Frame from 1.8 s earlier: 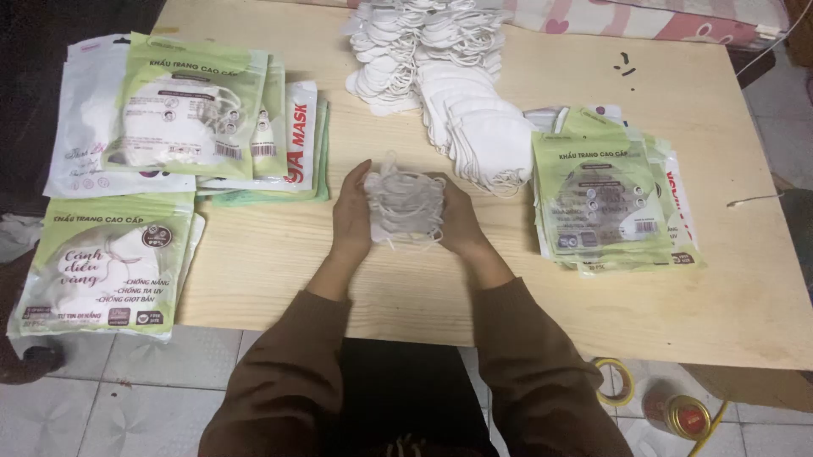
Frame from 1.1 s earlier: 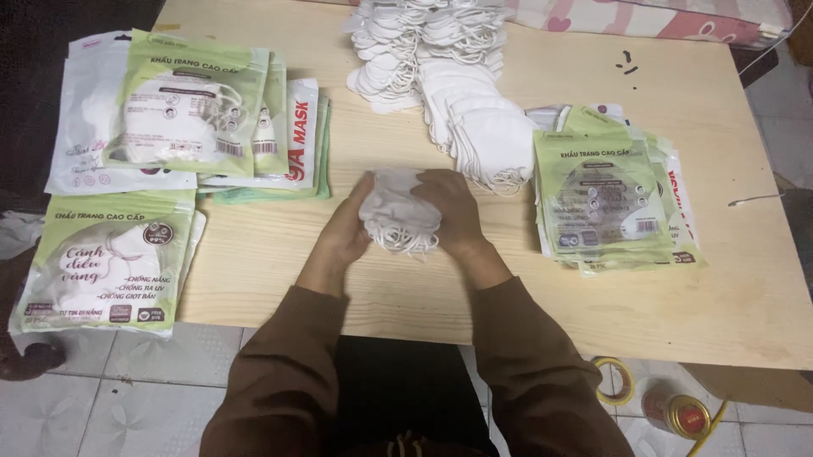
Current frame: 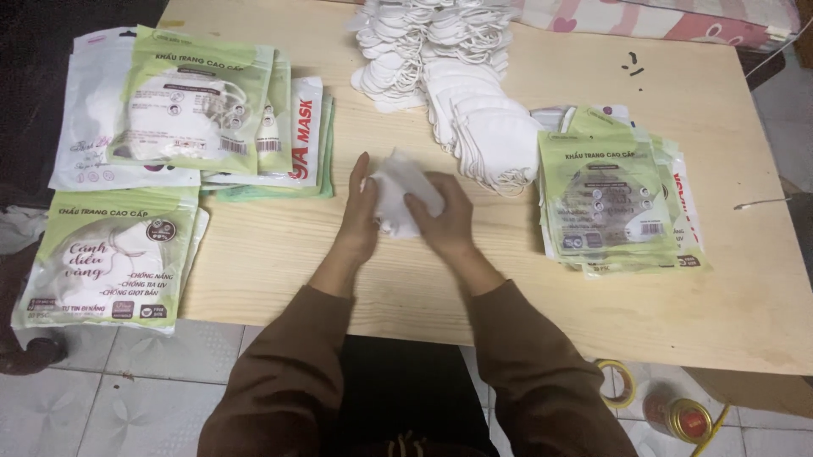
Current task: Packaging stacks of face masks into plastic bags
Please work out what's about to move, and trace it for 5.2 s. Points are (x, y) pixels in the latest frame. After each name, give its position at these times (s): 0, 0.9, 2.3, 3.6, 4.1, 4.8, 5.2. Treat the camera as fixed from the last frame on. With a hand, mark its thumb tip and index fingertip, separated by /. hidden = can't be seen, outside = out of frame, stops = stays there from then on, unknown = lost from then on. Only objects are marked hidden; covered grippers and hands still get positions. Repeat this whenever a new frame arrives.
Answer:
stack of white face masks: (403, 194) (385, 215) stops
left hand: (374, 175)/(368, 153) (349, 165)/(373, 176) stops
right hand: (405, 195)/(423, 179) (411, 202)/(407, 190) (410, 201)/(408, 172) (412, 201)/(406, 170) (401, 207)/(398, 186) (395, 210)/(397, 183) (406, 199)/(395, 182)

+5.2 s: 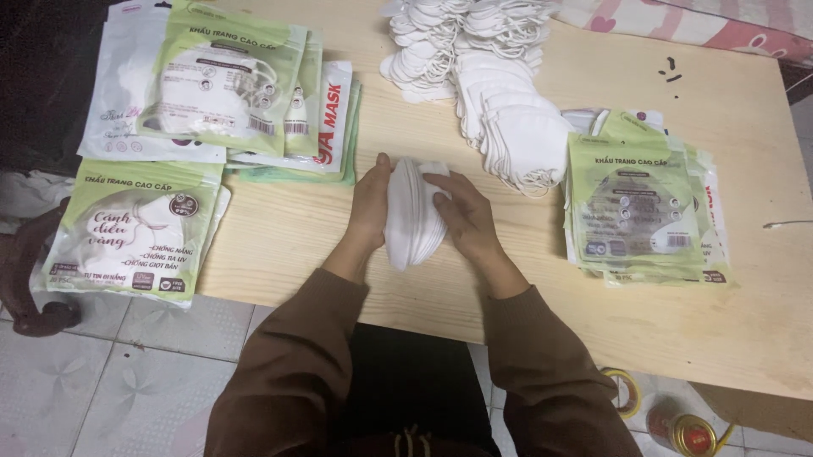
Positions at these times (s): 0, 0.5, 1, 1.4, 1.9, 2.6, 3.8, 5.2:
stack of white face masks: (415, 211) (415, 211) (417, 211) (416, 208) (416, 209) (415, 209) (513, 134) (382, 145)
left hand: (381, 151)/(402, 169) (382, 152)/(402, 168) (382, 155)/(399, 170) (380, 154)/(400, 168) (382, 154)/(398, 166) (380, 153)/(398, 168) (395, 162)/(391, 154) (386, 157)/(377, 144)
right hand: (436, 195)/(425, 177) (428, 201)/(428, 171) (419, 206)/(424, 178) (431, 199)/(433, 170) (420, 209)/(425, 176) (430, 198)/(424, 176) (524, 169)/(555, 157) (454, 210)/(456, 197)

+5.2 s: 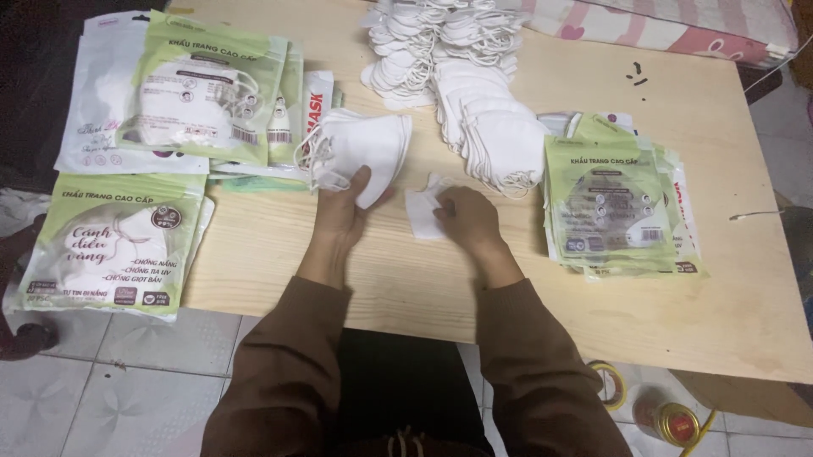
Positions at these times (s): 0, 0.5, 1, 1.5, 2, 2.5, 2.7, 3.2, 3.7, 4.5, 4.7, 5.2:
stack of white face masks: (363, 152) (385, 164) (375, 165) (366, 196) (270, 269) (367, 319) (432, 338) (514, 265) (523, 262) (523, 264) (522, 261) (505, 262)
single white face mask: (426, 209) (499, 158) (509, 147) stops
green plastic mask bag: (610, 203) (610, 203) (612, 203) (620, 208) (451, 274) (365, 264) (365, 264) (377, 260) (394, 284) (409, 294) (408, 282) (484, 213)
left hand: (368, 164)/(359, 151) (394, 188)/(374, 167) (391, 187)/(377, 167) (375, 214)/(363, 198) (287, 287)/(278, 278) (366, 342)/(370, 328) (429, 353)/(433, 334) (452, 266)/(421, 223) (467, 341)/(436, 276) (421, 294)/(401, 258) (445, 346)/(426, 286) (422, 267)/(449, 237)
right hand: (437, 214)/(439, 201) (500, 189)/(518, 162) (560, 272)/(566, 231) (594, 250)/(596, 237) (397, 238)/(389, 208) (412, 318)/(374, 287) (426, 350)/(414, 315) (511, 269)/(528, 250) (524, 265)/(539, 249) (521, 265)/(538, 250) (520, 263)/(537, 248) (505, 270)/(520, 251)

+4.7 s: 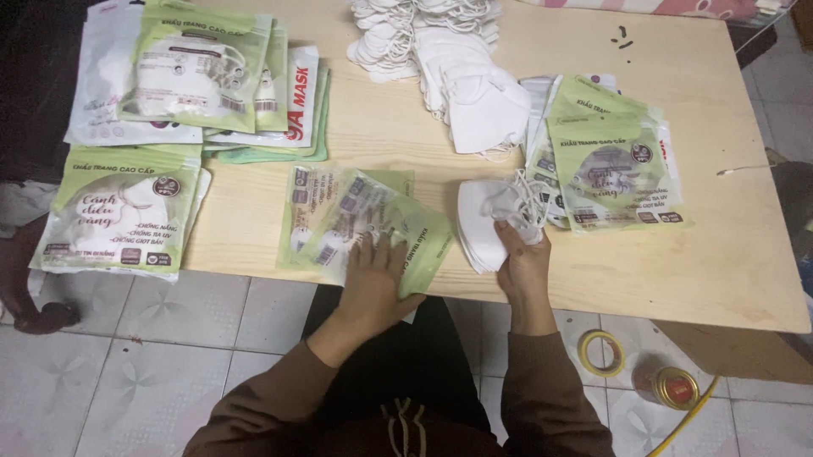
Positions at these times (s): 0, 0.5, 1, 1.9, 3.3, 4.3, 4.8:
stack of white face masks: (498, 221) (479, 220) (461, 224) (479, 223) (406, 249) (391, 249) (392, 265)
green plastic mask bag: (379, 235) (428, 153) (606, 148) (590, 152) stops
green plastic mask bag: (330, 206) (330, 206) (330, 206) (343, 223) (336, 226) (393, 252) (405, 263)
left hand: (421, 299)/(401, 243) (382, 212)/(405, 181) (572, 209)/(608, 166) (385, 246)/(380, 233) (369, 241)/(369, 230) (410, 270)/(395, 262) (381, 283)/(372, 238)
right hand: (496, 222)/(512, 207) (479, 228)/(494, 209) (473, 244)/(480, 224) (479, 226)/(492, 209) (392, 246)/(406, 226) (424, 244)/(427, 234) (419, 221)/(422, 208)

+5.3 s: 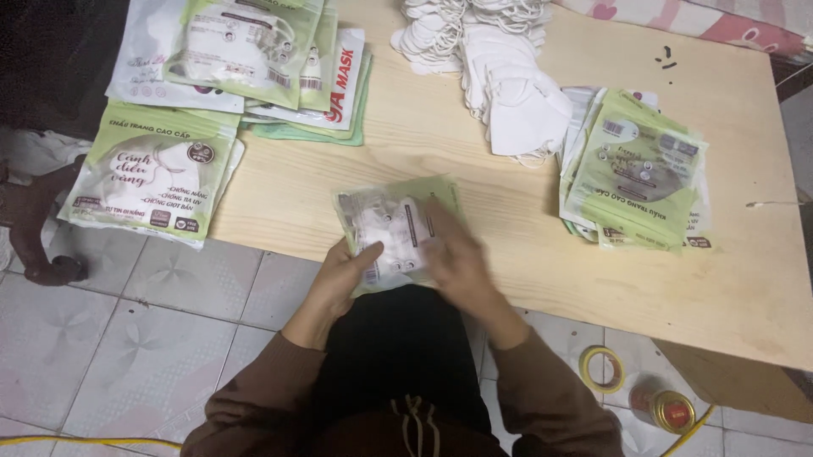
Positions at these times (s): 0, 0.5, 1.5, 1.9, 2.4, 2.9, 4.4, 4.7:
stack of white face masks: (391, 236) (383, 232) (143, 181) (148, 166) (138, 172) stops
single white face mask: (527, 114) (527, 114) (527, 114) (527, 114) (527, 114) (527, 114) (462, 176) (440, 205)
green plastic mask bag: (401, 236) (403, 231) (149, 177) (160, 167) (142, 176) stops
left hand: (382, 242)/(376, 229) (384, 240)/(378, 228) (105, 219)/(104, 207) (113, 206)/(104, 163) (257, 235)/(255, 192) (405, 229)/(419, 204) (389, 203)/(388, 187) (443, 186)/(433, 159)
right hand: (424, 243)/(428, 206) (379, 237)/(394, 193) (410, 284)/(408, 262) (404, 292)/(398, 275) unknown

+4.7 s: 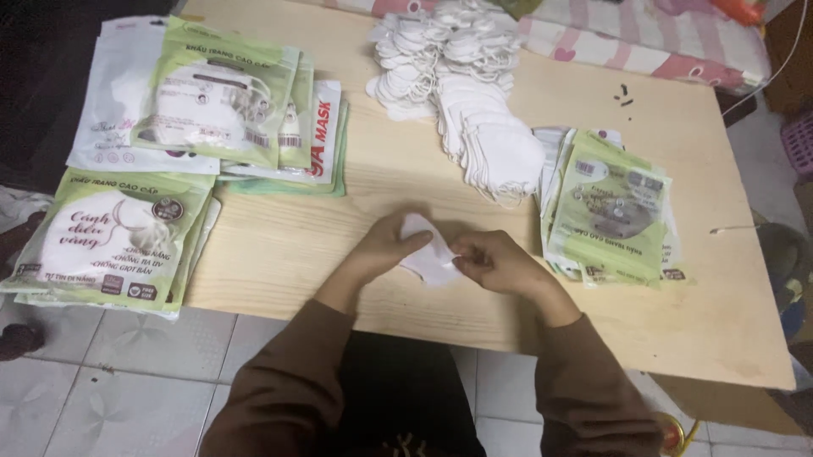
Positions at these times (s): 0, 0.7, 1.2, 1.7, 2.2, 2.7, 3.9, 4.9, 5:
single white face mask: (428, 250) (427, 242) (425, 240) (425, 287) (429, 312) (419, 295) (399, 289) (394, 290) (391, 291)
long fanned pile of white masks: (486, 135) (480, 138) (462, 135) (454, 188) (438, 195) stops
single white face mask: hidden hidden hidden hidden hidden (447, 231) (436, 291) (407, 291) (402, 296)
single white face mask: hidden hidden hidden hidden hidden hidden (459, 223) (437, 293) (433, 303)
left hand: (431, 234)/(418, 205) (408, 217)/(411, 210) (410, 216)/(414, 211) (416, 260)/(425, 257) (407, 285)/(420, 280) (397, 269)/(405, 265) (380, 265)/(393, 262) stops
right hand: (460, 261)/(452, 255) (475, 163)/(509, 98) (452, 143)/(489, 99) (449, 195)/(463, 160) (442, 198)/(480, 146) (454, 220)/(461, 200) (446, 267)/(450, 246) (443, 265)/(444, 258) (431, 273)/(433, 266)

